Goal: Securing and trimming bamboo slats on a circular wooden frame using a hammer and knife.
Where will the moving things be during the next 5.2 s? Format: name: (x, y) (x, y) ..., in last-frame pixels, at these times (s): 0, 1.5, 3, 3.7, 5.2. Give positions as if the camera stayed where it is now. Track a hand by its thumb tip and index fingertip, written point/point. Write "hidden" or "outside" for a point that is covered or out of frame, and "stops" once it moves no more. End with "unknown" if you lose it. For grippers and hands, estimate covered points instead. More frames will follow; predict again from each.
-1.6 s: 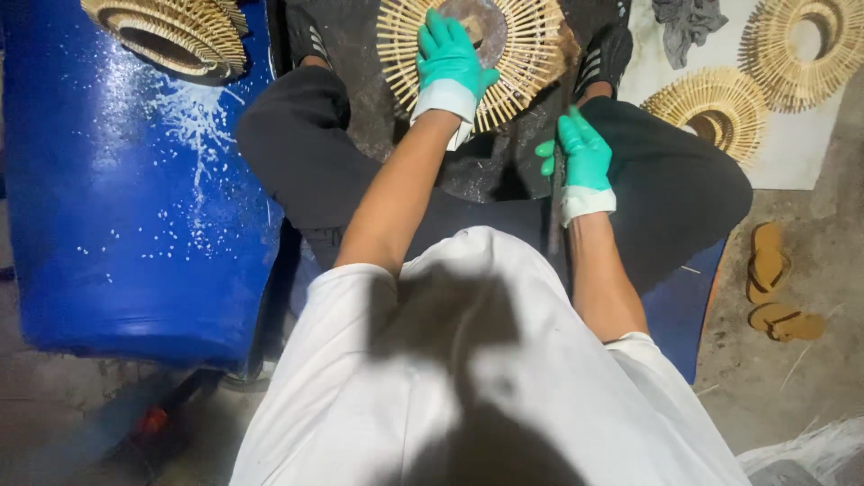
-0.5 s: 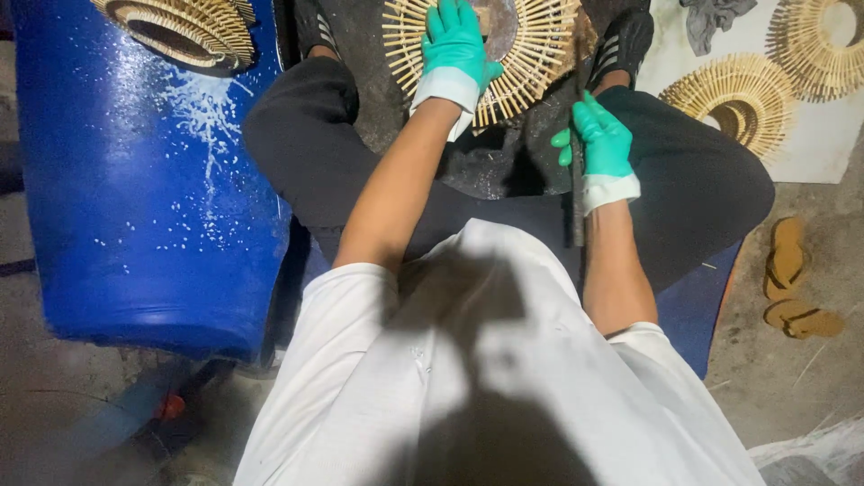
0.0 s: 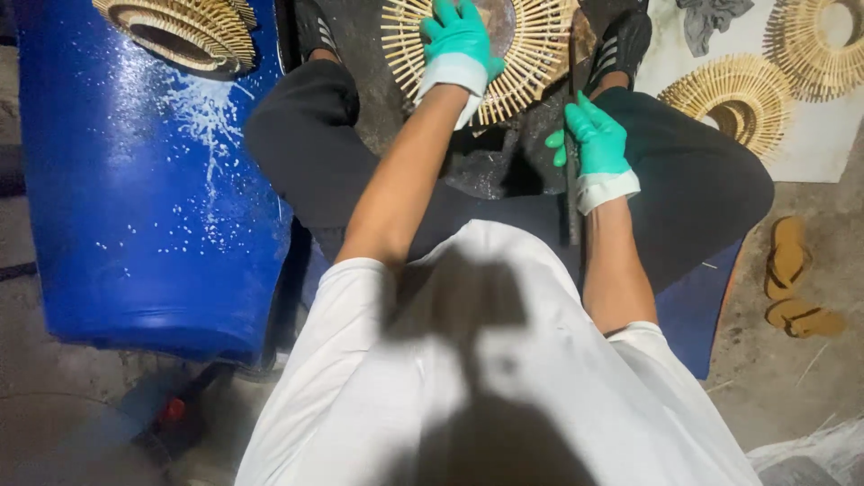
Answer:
round spoked bamboo ring: (479, 27) (474, 27) (479, 23) (486, 22) (498, 8)
long dark metal knife: (572, 146) (567, 146) (563, 147) (568, 141) (574, 126)
left hand: (499, 68)/(464, 5) (490, 65)/outside (497, 58)/outside (487, 67)/outside (478, 63)/outside
right hand: (575, 107)/(582, 90) (572, 107)/(580, 88) (578, 99)/(586, 80) (570, 102)/(571, 84) (580, 91)/(577, 73)

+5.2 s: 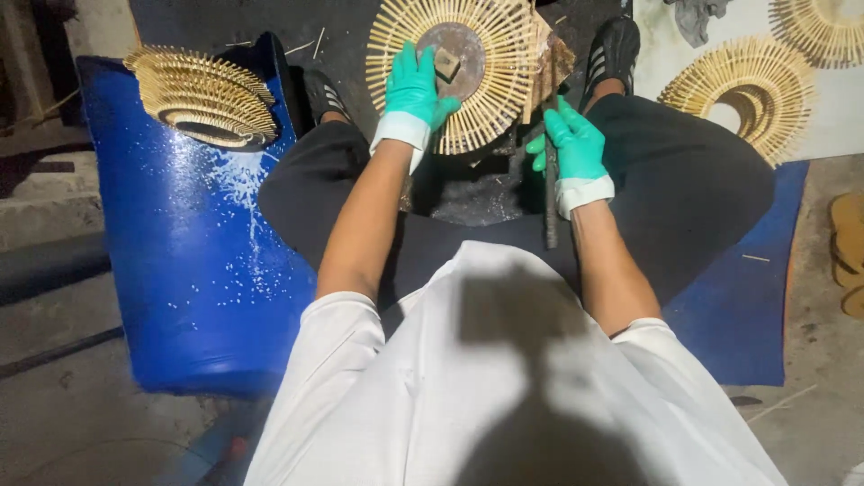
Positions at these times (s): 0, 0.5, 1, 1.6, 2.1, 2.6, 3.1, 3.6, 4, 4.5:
round spoked bamboo ring: (451, 62) (455, 62) (548, 88) (404, 65) (405, 57) (402, 67) (402, 63) (446, 82) (445, 84) (483, 36)
long dark metal knife: (551, 149) (552, 142) (535, 145) (515, 150) (512, 163) (515, 166) (505, 162) (529, 71) (519, 52) (661, 25)
left hand: (457, 106)/(428, 45) (460, 102)/(424, 45) outside (424, 87)/(389, 21) (430, 88)/(394, 27) (430, 91)/(393, 32) (423, 93)/(389, 35) (400, 114)/(401, 101) (402, 123)/(398, 109) (402, 99)/(395, 82)
right hand: (547, 117)/(545, 99) (543, 117)/(542, 101) (551, 141)/(544, 148) (509, 120)/(509, 108) (508, 133)/(514, 114) (509, 134)/(511, 121) (499, 114)/(500, 99) (520, 54)/(535, 33) (493, 47)/(491, 24) (678, 30)/(655, 12)

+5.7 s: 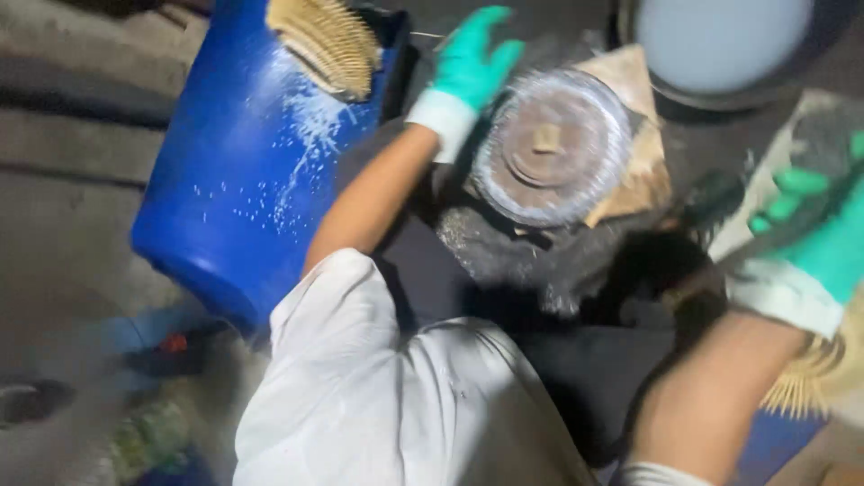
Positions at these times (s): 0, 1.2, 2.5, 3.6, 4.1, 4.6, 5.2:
round spoked bamboo ring: (317, 51) (239, 106) (465, 327) (556, 301) (550, 288) (578, 401) (548, 294)
long dark metal knife: hidden hidden (617, 207) (566, 356) (566, 356) (551, 338) (564, 354)
left hand: (508, 49)/(492, 15) (308, 128)/(270, 134) (377, 175)/(363, 140) (449, 165)/(432, 133) (447, 165)/(432, 135) (455, 197)/(442, 157) (438, 168)/(423, 138)

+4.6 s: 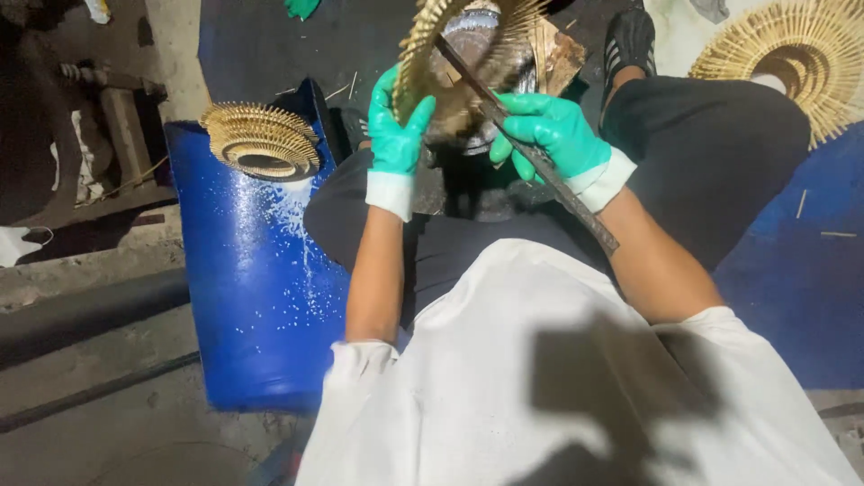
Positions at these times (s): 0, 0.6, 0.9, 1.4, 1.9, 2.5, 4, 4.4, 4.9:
round spoked bamboo ring: (466, 40) (459, 42) (468, 49) (473, 47) (454, 45) (452, 49) (470, 55) (475, 49) (454, 53)
long dark metal knife: (527, 146) (543, 155) (538, 152) (533, 143) (539, 159) (525, 144) (537, 164) (530, 158) (538, 158)
left hand: (424, 98)/(401, 70) (407, 91)/(388, 75) (405, 89)/(388, 72) (424, 99)/(399, 70) (396, 88)/(376, 74) (416, 108)/(396, 83) (413, 100)/(400, 87) (424, 98)/(404, 74) (405, 100)/(384, 84)
right hand: (509, 125)/(489, 103) (512, 132)/(492, 112) (517, 132)/(497, 112) (513, 120)/(491, 101) (509, 135)/(487, 117) (512, 118)/(490, 99) (515, 131)/(496, 116) (511, 137)/(491, 120) (509, 136)/(488, 121)

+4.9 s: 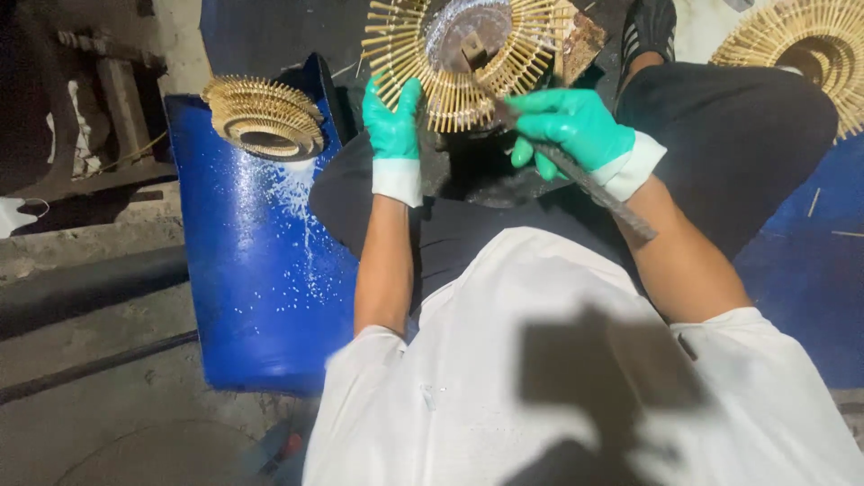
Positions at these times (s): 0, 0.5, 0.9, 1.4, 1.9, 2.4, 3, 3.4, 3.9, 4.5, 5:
round spoked bamboo ring: (467, 35) (464, 37) (468, 37) (469, 35) (471, 44) (474, 43) (472, 45) (480, 42) (458, 43) (484, 45) (459, 42)
long dark metal knife: (553, 149) (539, 140) (541, 139) (538, 133) (540, 135) (555, 157) (545, 163) (539, 138) (558, 171) (553, 161) (547, 159)

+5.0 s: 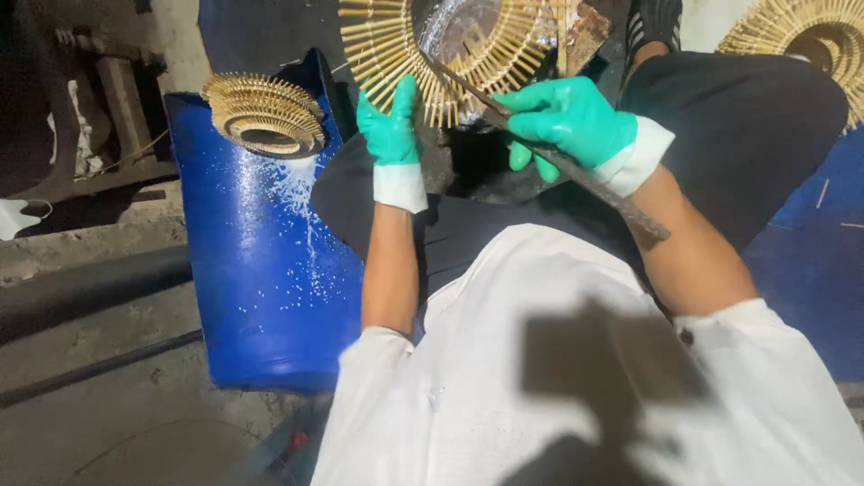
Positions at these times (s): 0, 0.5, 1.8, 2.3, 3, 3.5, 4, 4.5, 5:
round spoked bamboo ring: (452, 24) (485, 28) (470, 26) (467, 30) (478, 46) (429, 39) (497, 73) (507, 84) (505, 91)
long dark metal knife: (545, 146) (550, 132) (541, 140) (548, 124) (554, 134) (646, 95) (606, 84) (601, 71) (593, 81)
left hand: (408, 82)/(388, 65) (427, 86)/(404, 63) (422, 82)/(396, 60) (411, 88)/(392, 71) (409, 87)/(392, 69) (391, 83)/(371, 67) (488, 171)/(475, 133) (464, 123)/(435, 112) (461, 130)/(435, 117)
right hand: (523, 110)/(500, 90) (529, 103)/(509, 89) (519, 116)/(496, 99) (527, 114)/(505, 98) (534, 116)/(512, 101) (630, 41)/(602, 23) (574, 68)/(580, 67) (568, 62)/(577, 59) (567, 62)/(577, 58)

